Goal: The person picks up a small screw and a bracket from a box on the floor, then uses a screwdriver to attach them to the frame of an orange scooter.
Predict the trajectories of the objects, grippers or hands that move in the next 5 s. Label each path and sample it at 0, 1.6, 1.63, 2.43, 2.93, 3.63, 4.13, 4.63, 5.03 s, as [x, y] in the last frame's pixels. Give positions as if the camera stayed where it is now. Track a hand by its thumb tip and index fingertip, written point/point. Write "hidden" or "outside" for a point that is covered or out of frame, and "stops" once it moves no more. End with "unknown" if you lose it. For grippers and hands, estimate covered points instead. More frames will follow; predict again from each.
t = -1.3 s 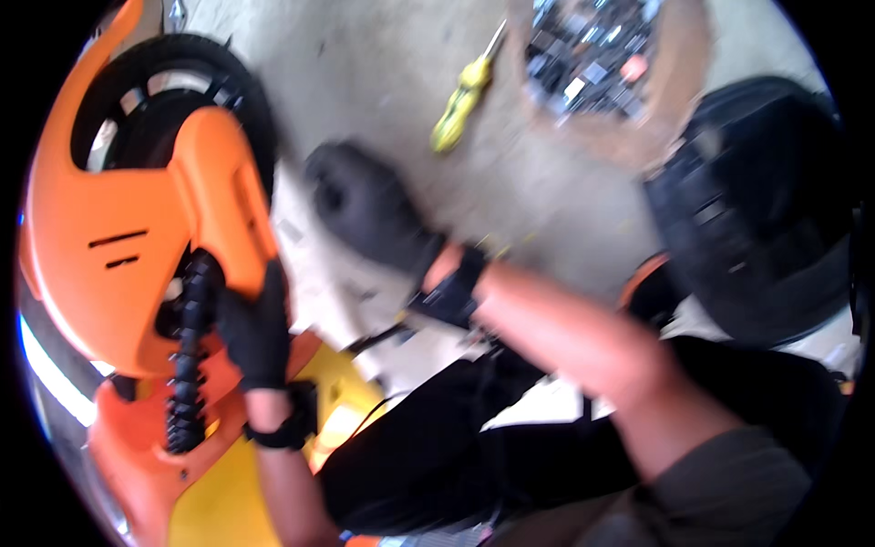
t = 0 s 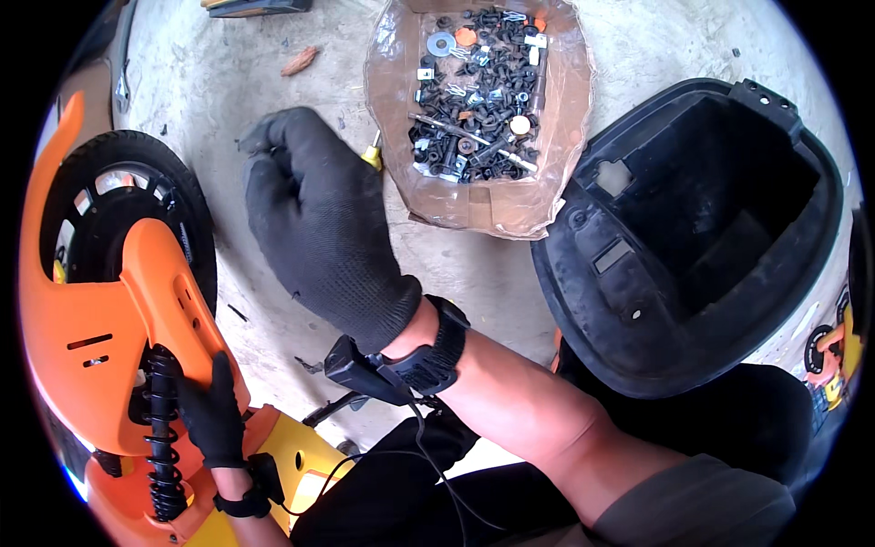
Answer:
orange plastic swingarm cover: [180, 308] [178, 315] [178, 315] [167, 308] [148, 309] stops
left hand: [216, 360]/[178, 350] [220, 365]/[185, 360] [220, 365]/[185, 360] [227, 386]/[176, 366] [247, 419]/[187, 391] [267, 349]/[219, 284] [273, 347]/[220, 285] [286, 348]/[234, 282] [289, 349]/[239, 281]
right hand: [265, 159]/[259, 153] [410, 80]/[439, 71] [412, 78]/[440, 71] [195, 343]/[202, 278] [288, 149]/[330, 92] [467, 43]/[520, 23] [480, 55]/[492, 39] [482, 40]/[480, 34] [449, 54]/[448, 36]

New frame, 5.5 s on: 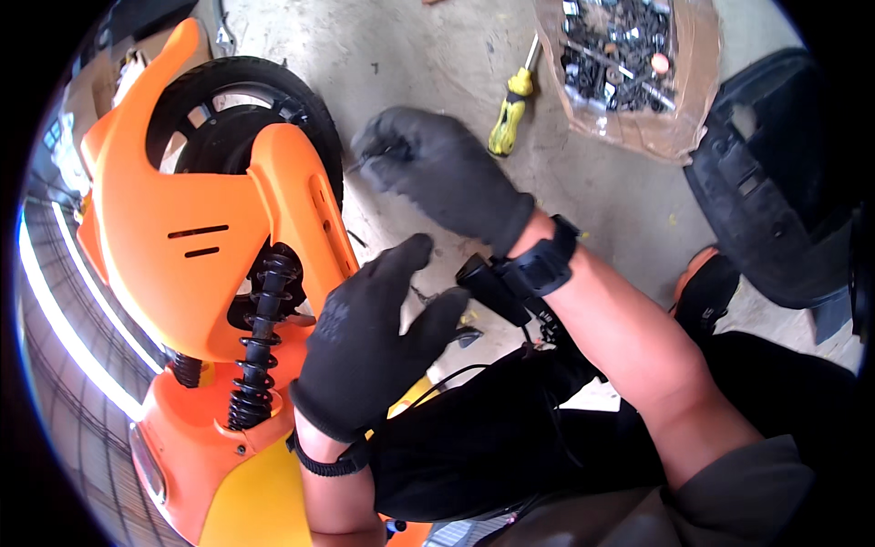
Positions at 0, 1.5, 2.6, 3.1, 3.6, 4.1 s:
black bolt: [364, 161] hidden hidden hidden [333, 225] hidden
left hand: [451, 298]/[417, 246] [302, 299]/[274, 264] [304, 294]/[277, 256] [308, 290]/[277, 253] stops
right hand: [369, 166]/[360, 150] [337, 228]/[334, 219] [335, 228]/[335, 225] [332, 225]/[339, 228] [339, 234]/[340, 220] [335, 236]/[338, 223]

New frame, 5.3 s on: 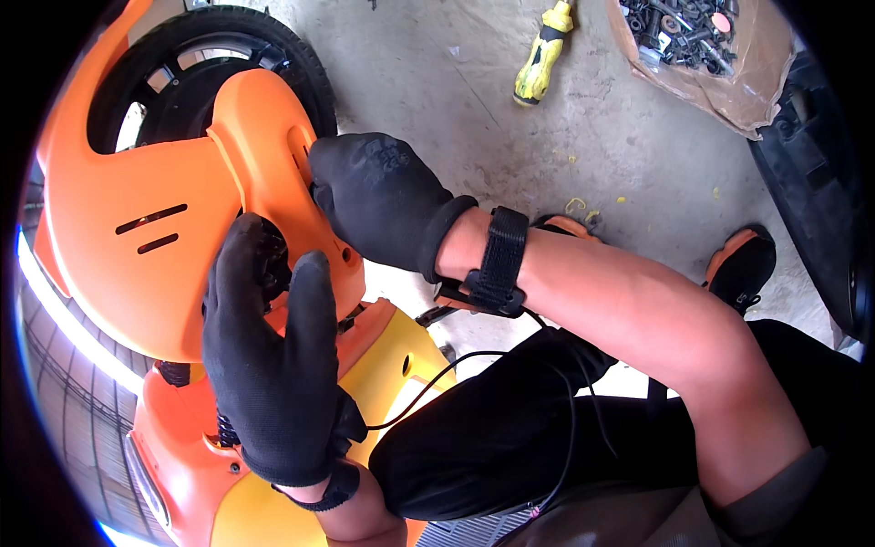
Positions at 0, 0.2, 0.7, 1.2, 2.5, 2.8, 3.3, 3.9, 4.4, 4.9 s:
orange plastic swingarm cover: [280, 185] [280, 185] [281, 170] [284, 171] [285, 182] [286, 180] [272, 152] stops
black bolt: hidden hidden [298, 196] [298, 196] hidden [316, 196] [287, 175] [295, 221] hidden hidden
left hand: [301, 266]/[264, 229] [312, 264]/[263, 228] [306, 269]/[248, 233] [290, 272]/[255, 229] [276, 281]/[254, 229] [279, 274]/[253, 226] [306, 237]/[288, 187] [317, 240]/[303, 206] [386, 254]/[375, 254] [423, 288]/[351, 256]
right hand: [325, 191]/[331, 185] [330, 171]/[340, 164] unknown

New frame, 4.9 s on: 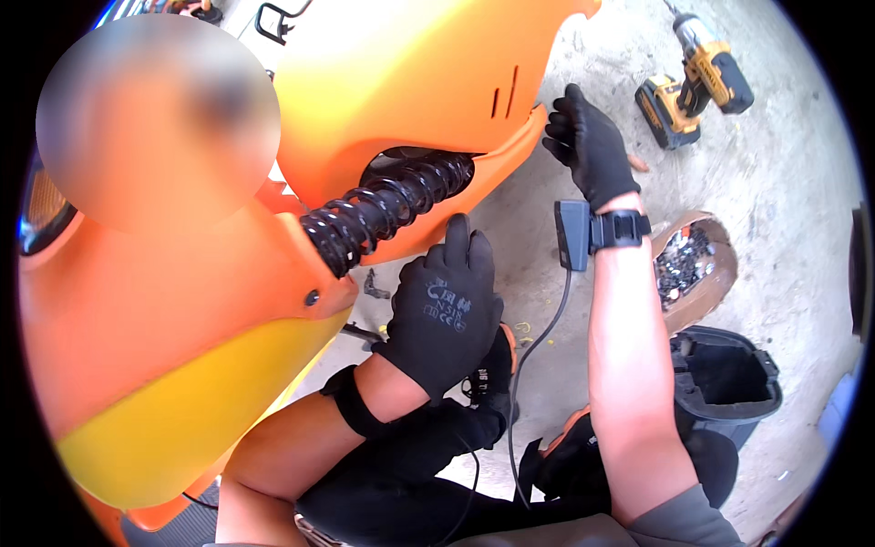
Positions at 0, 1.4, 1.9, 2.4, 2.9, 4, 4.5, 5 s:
orange plastic swingarm cover: [472, 189] [498, 165] [492, 169] [477, 180] [463, 192] [473, 172] stops
left hand: [485, 298]/[474, 243] [471, 247]/[458, 228] [447, 223]/[441, 215] [435, 223]/[427, 213] [521, 220]/[515, 204] [519, 210]/[504, 165] stops
right hand: [571, 90]/[551, 108] [537, 111]/[530, 115] [544, 133]/[538, 111] [655, 223]/[652, 226] [693, 234]/[695, 226] [528, 115]/[523, 102] [535, 114]/[525, 105] [522, 123]/[528, 98]

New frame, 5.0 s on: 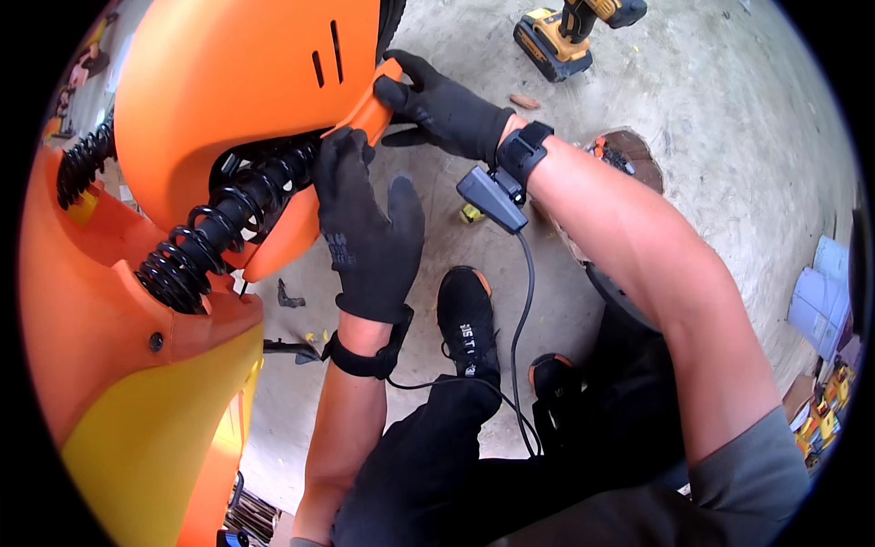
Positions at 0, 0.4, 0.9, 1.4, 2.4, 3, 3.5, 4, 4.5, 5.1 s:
orange plastic swingarm cover: [332, 153] [328, 150] [330, 152] [325, 159] [330, 133] [302, 138] [298, 137] [298, 133] [304, 133] [339, 148]
left hand: [394, 178]/[362, 134] [394, 172]/[361, 133] [394, 170]/[361, 132] [386, 205]/[360, 149] [343, 212]/[334, 144] [315, 208]/[329, 140] [318, 207]/[316, 137] [306, 210]/[317, 141] [325, 207]/[328, 139] [358, 210]/[331, 139]
right hand: [375, 86]/[388, 61] [372, 86]/[386, 66] [367, 97]/[386, 70] [355, 91]/[373, 81] [402, 211]/[387, 207] [363, 202]/[350, 196] [348, 194]/[344, 190] [350, 211]/[347, 207] [376, 256]/[365, 242] [453, 192]/[451, 192]

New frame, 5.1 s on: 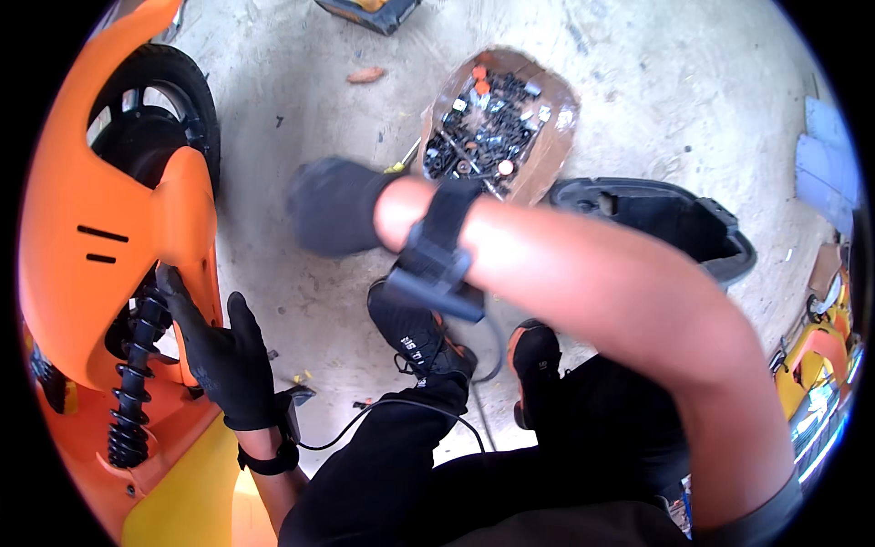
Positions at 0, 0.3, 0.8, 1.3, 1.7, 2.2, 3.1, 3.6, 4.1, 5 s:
orange plastic swingarm cover: [191, 253] [178, 267] [182, 275] [173, 292] [183, 277] [195, 260] [176, 275] [183, 267] stops
right hand: [310, 231]/[313, 228] [476, 76]/[491, 87] [501, 132]/[512, 134] [496, 118]/[503, 115] [503, 118]/[505, 116] [524, 147]/[532, 143] [512, 100]/[495, 93] [512, 101]/[508, 96] [479, 133]/[472, 130] [471, 116]/[471, 114]

